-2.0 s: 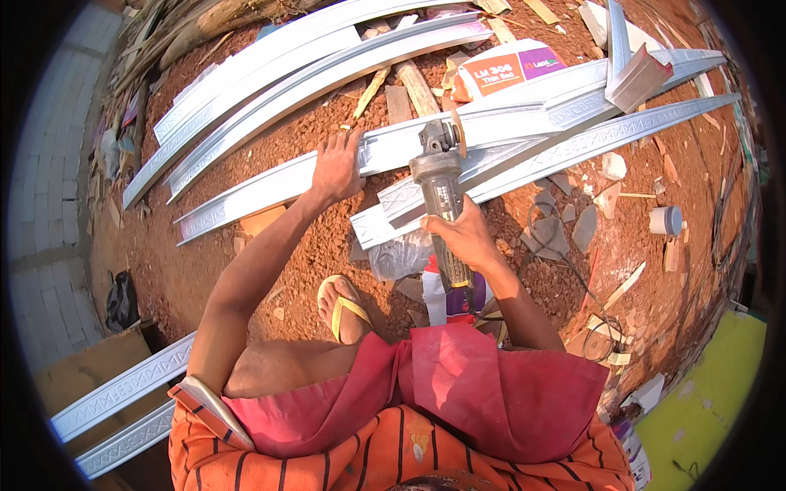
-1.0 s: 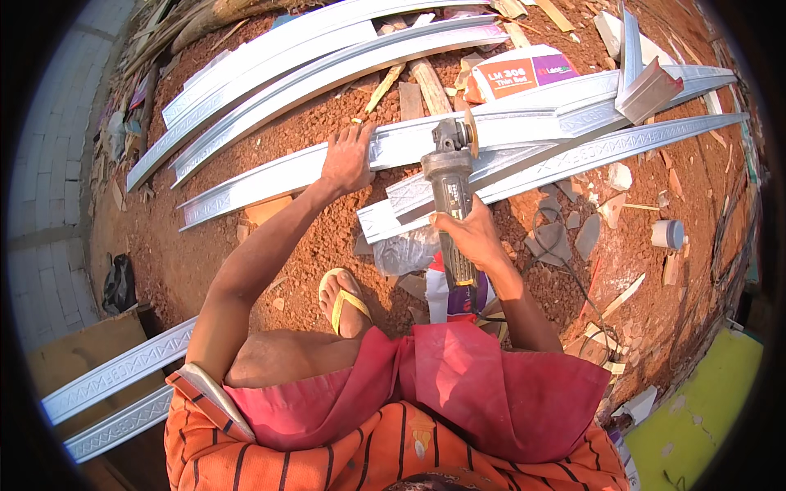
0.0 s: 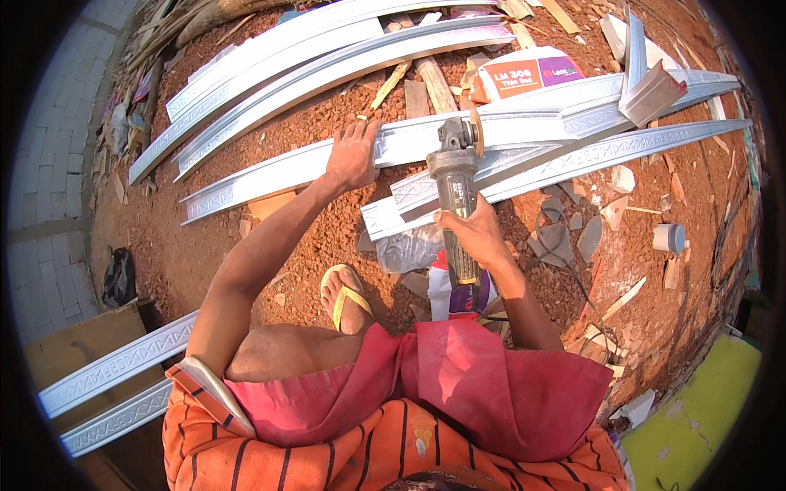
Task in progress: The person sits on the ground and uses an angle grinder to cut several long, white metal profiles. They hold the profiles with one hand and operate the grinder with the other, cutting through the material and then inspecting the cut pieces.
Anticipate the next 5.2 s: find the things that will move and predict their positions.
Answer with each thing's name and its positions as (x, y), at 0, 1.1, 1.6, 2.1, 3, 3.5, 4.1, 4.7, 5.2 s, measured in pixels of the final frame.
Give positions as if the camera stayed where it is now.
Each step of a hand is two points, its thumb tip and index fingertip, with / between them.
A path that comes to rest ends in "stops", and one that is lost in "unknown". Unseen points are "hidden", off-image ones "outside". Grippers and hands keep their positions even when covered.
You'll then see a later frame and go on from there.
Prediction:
grey angle grinder: (456, 189) (462, 192) (454, 187) (451, 189) (373, 212) (374, 200) (378, 195) (379, 193) (382, 189)
long silvery-white metal channel profile: (379, 145) (323, 121) (303, 121) (302, 120) (314, 143) stops
left hand: (380, 165)/(376, 118) (280, 129)/(311, 103) (259, 133)/(249, 147) (280, 120)/(281, 117) (232, 140)/(258, 116) stops
right hand: (440, 216)/(457, 201) (446, 234)/(456, 206) (440, 230)/(450, 203) (435, 234)/(445, 204) (397, 242)/(394, 200) (397, 230)/(391, 194) (402, 220)/(397, 192) stops

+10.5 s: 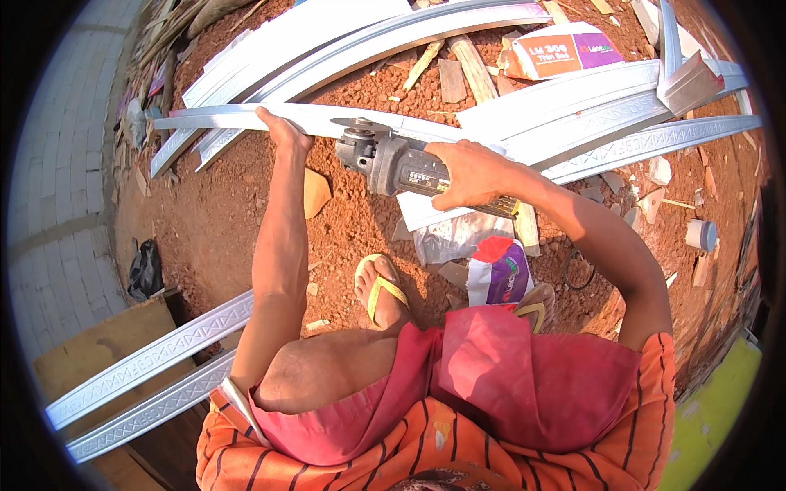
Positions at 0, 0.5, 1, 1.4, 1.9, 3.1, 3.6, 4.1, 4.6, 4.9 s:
right hand: (442, 200)/(432, 156) (442, 214)/(435, 167) (443, 209)/(439, 168) stops

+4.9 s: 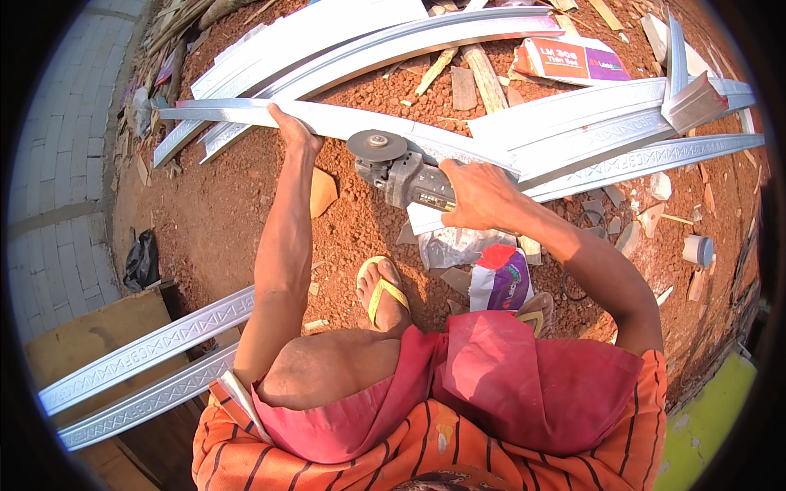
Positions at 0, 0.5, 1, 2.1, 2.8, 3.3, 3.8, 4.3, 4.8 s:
grey angle grinder: (424, 184) (424, 185) (424, 186) (418, 171) (429, 170) (430, 167) (427, 165) (457, 152) (467, 132)
long silvery-white metal channel profile: (344, 122) (344, 121) (344, 122) (358, 116) (373, 117) (375, 116) (375, 117) (380, 116) (385, 112)
left hand: (267, 106)/(293, 94) (267, 106)/(292, 94) (267, 106)/(292, 95) (326, 106)/(348, 99) (344, 104)/(354, 100) (340, 106)/(357, 100) (342, 105)/(357, 99) (379, 170)/(371, 173) (376, 143)/(369, 87)
right hand: (451, 216)/(451, 173) (452, 215)/(452, 172) (452, 216)/(451, 172) (414, 215)/(433, 173) (414, 196)/(439, 174) (413, 194)/(431, 177) (406, 190)/(431, 172) (441, 181)/(471, 150) (453, 162)/(476, 148)

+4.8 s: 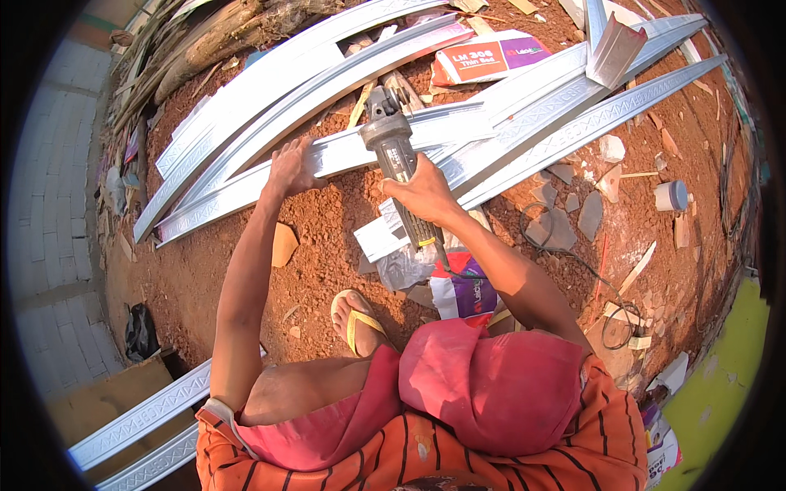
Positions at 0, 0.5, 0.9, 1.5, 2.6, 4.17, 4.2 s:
grey angle grinder: (395, 157) (381, 164) (369, 175) (392, 160) (396, 158) (403, 152) (402, 153)
left hand: (324, 187)/(308, 136) (322, 185)/(308, 138) (328, 180)/(316, 132) (329, 178)/(319, 137) (332, 182)/(321, 134) stops
right hand: (386, 188)/(410, 169) (371, 193)/(396, 173) (362, 204)/(388, 182) (381, 189)/(407, 173) (385, 186)/(406, 170) (392, 179)/(402, 174) (391, 179)/(401, 175)

